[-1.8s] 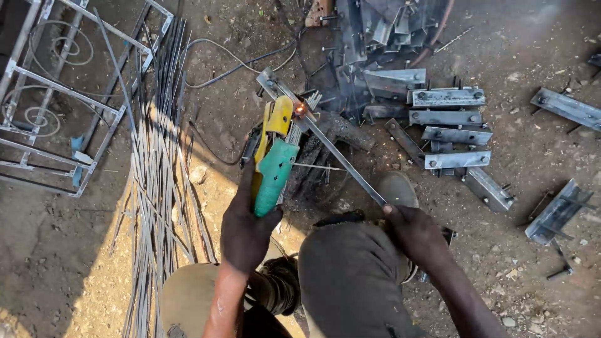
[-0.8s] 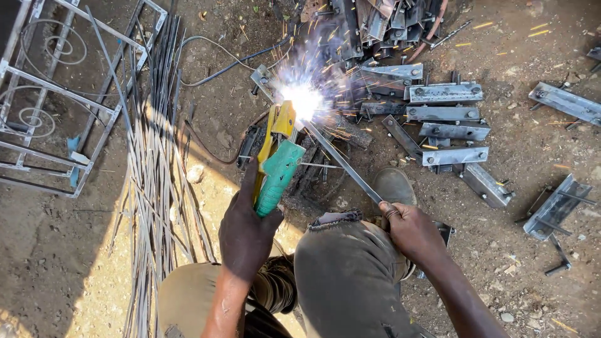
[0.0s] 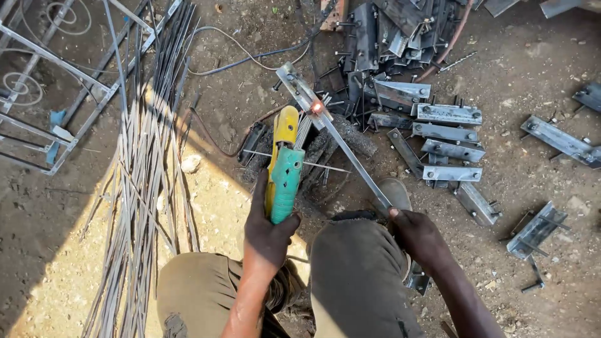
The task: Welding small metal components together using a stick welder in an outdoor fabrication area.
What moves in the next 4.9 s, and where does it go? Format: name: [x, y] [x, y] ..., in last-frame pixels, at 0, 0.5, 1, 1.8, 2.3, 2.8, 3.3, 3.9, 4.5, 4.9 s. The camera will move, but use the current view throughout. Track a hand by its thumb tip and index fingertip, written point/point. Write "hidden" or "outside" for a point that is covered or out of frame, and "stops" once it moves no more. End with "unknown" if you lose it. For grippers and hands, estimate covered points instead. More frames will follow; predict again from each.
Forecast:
green and yellow electrode holder: [285, 165] [289, 160] [291, 160] [291, 160] [295, 160] [298, 160] [292, 158] stops
long flat steel strip: [357, 165] [361, 165] [362, 167] [363, 165] [367, 166] [367, 167] [367, 169] [369, 172] [385, 176] [396, 180]
left hand: [293, 219]/[264, 170] [297, 209]/[273, 166] [301, 205]/[277, 165] [299, 208]/[274, 165] [301, 208]/[278, 163] [302, 210]/[278, 164] [299, 209]/[271, 162] [302, 210]/[276, 163] [299, 208]/[273, 159] [302, 206]/[278, 161]
right hand: [391, 209]/[399, 238] [390, 209]/[382, 229] [388, 209]/[383, 224] [392, 210]/[383, 227] [396, 209]/[393, 215] [397, 211]/[391, 221] [393, 213]/[398, 235] [392, 215]/[398, 239] [400, 218]/[395, 219] [409, 225]/[401, 229]

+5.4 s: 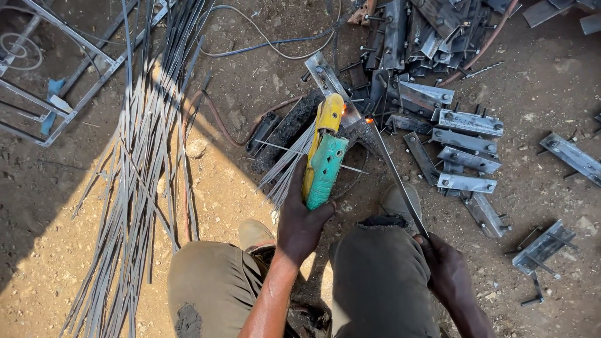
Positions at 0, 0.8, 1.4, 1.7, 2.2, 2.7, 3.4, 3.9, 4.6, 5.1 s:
green and yellow electrode holder: [325, 152] [296, 146] [229, 177] [222, 168] [206, 147] [197, 137] [184, 141] [176, 184] [224, 179] [245, 184]
long flat steel strip: [406, 195] [396, 206] [415, 181] [416, 170] [438, 167] [427, 149] [380, 158] [415, 126] outside outside
steel angle bracket with bolts: [332, 89] [332, 89] [332, 89] [332, 90] [341, 90] [339, 92] [294, 95] [323, 29] outside outside
left hand: [331, 206]/[303, 156] [311, 207]/[275, 153] [247, 237]/[209, 186] [243, 230]/[204, 177] [211, 201]/[197, 161] [208, 194]/[184, 148] [203, 193]/[177, 151] [195, 222]/[170, 181] [251, 212]/[228, 182] [271, 198]/[249, 195]
right hand: [419, 239]/[417, 258] [417, 246]/[415, 264] [423, 217]/[423, 228] [427, 203]/[428, 220] [447, 185]/[442, 205] [410, 155]/[421, 173] [373, 163]/[391, 187] [426, 173]/[423, 177] outside outside

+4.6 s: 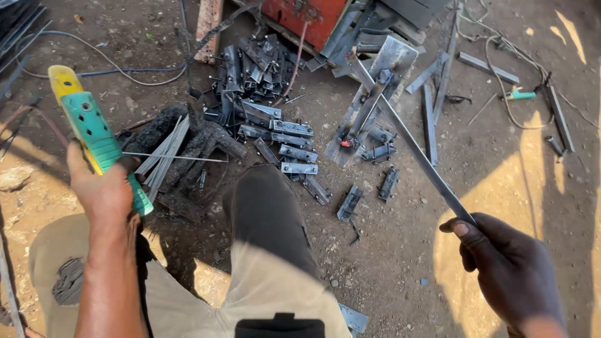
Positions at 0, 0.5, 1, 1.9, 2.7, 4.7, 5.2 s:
green and yellow electrode holder: [92, 133] [115, 145] [124, 142] [133, 149] [124, 153] hidden hidden
long flat steel strip: [437, 180] [446, 229] [393, 212] [361, 229] [354, 231] [314, 262] [314, 262]
steel angle bracket with bolts: [373, 100] [421, 179] [392, 178] [386, 178] [386, 178] [381, 162] [365, 178]
left hand: [125, 165]/[96, 139] [144, 160]/[119, 156] [155, 170]/[123, 148] [170, 179]/[137, 155] [159, 187]/[126, 158] unknown
right hand: [456, 223]/[443, 229] [452, 257]/[443, 262] [391, 237]/[396, 239] [365, 258]/[355, 254] [360, 266]/[353, 263] [393, 177]/[394, 176] [366, 204]/[367, 198]

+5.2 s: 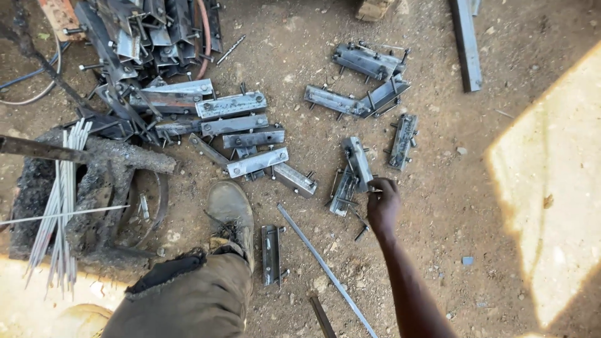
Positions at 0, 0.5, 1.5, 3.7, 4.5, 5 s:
steel angle bracket with bolts: [358, 162] [349, 157] outside outside stops
right hand: [370, 192]/[369, 184] [367, 168]/[370, 166] [53, 146]/[42, 139] [424, 147]/[429, 140] outside outside

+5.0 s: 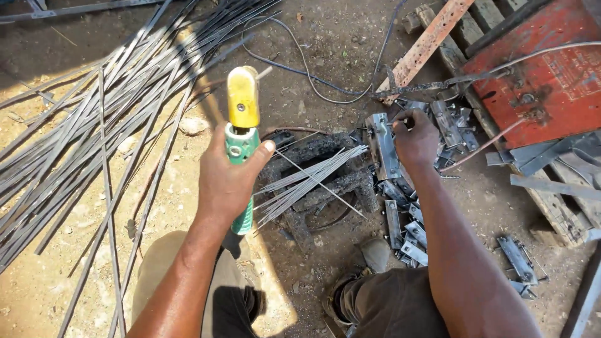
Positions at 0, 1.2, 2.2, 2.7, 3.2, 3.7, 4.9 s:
green and yellow electrode holder: [242, 141] [273, 116] [299, 125] [310, 136] [310, 136] [298, 133] [305, 123]
left hand: [266, 143]/[244, 129] [295, 121]/[274, 116] [317, 132]/[292, 123] [337, 148]/[309, 134] [333, 144]/[305, 132] [322, 142]/[298, 139] [304, 149]/[294, 130]
right hand: [400, 121]/[397, 118] [389, 111]/[386, 109] [389, 133]/[403, 127] [379, 139]/[389, 136] [426, 113]/[426, 117] [379, 104]/[368, 106] [345, 153]/[338, 156]

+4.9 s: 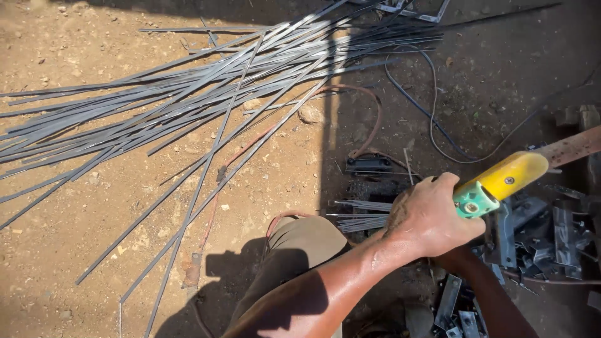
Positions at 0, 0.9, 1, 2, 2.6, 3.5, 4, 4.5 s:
green and yellow electrode holder: [484, 192] [452, 234] [462, 248] [451, 262] [455, 243] hidden hidden [394, 241]
left hand: [483, 219]/[453, 187] [492, 230]/[477, 214] [505, 249]/[489, 233] [529, 267]/[454, 219] [478, 255]/[468, 252] unknown
right hand: [454, 220]/[442, 218] outside outside [589, 235]/outside [590, 248]/outside outside outside outside

